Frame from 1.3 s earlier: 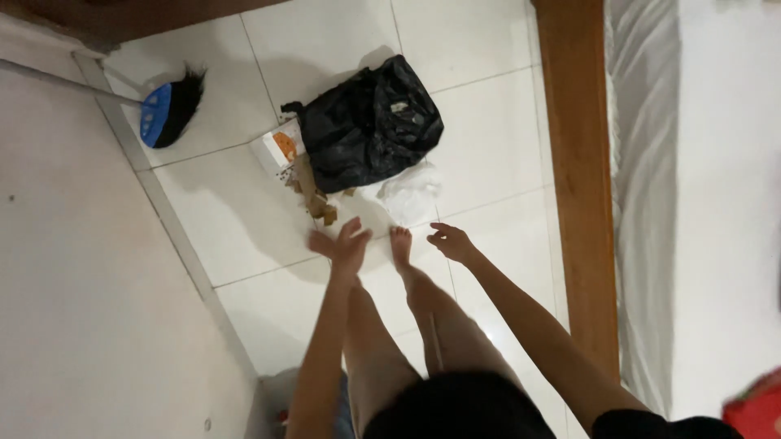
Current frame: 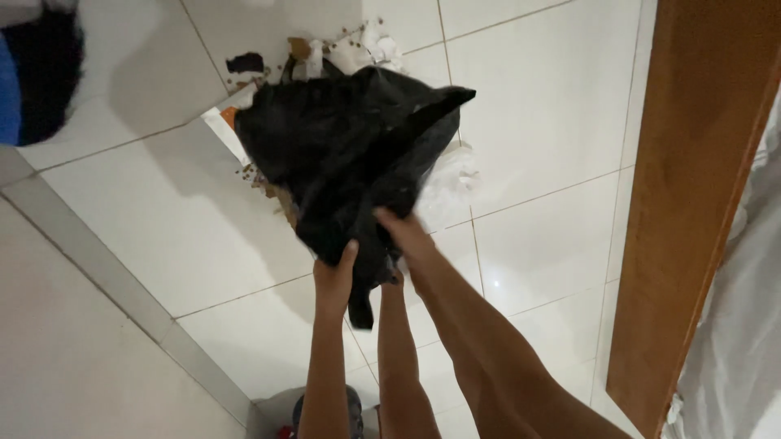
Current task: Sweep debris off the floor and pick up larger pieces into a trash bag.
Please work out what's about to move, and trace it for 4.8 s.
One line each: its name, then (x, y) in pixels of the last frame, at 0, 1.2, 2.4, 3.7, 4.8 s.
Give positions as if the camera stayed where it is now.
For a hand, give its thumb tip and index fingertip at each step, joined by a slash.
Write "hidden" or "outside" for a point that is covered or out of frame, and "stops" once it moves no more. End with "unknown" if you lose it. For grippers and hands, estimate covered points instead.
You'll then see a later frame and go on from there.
black trash bag: (345, 152) (186, 224) (156, 284) (197, 229) (198, 239)
white plastic bag: (449, 185) (449, 185) (449, 185) (449, 185) (328, 167)
bunch of torn cardboard and paper: (284, 201) (284, 201) (192, 242) (197, 277) (197, 277)
brown kibble and small scraps: hidden hidden (335, 165) (335, 165) (362, 141)
left hand: (351, 238)/(342, 243) (240, 244)/(221, 250) (209, 255)/(193, 241) (224, 229)/(180, 221) (220, 283)/(174, 285)
right hand: (376, 215)/(396, 195) (325, 176)/(303, 185) (216, 202)/(224, 177) (464, 210)/(422, 192) (339, 187)/(313, 173)

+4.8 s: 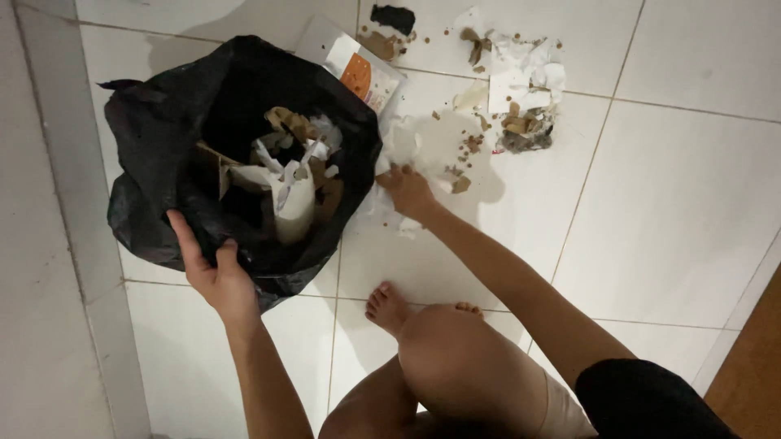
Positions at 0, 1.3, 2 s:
black trash bag: (238, 168) (239, 175) (205, 199)
white plastic bag: (400, 177) (605, 94) (401, 37)
bunch of torn cardboard and paper: (278, 173) (286, 157) (259, 128)
brown kibble and small scraps: (454, 165) (429, 177) (429, 177)
left hand: (229, 242)/(170, 213) (229, 246)/(168, 220) (166, 291)/(90, 275)
right hand: (396, 207)/(377, 178) (588, 119)/(608, 106) (370, 78)/(382, 21)

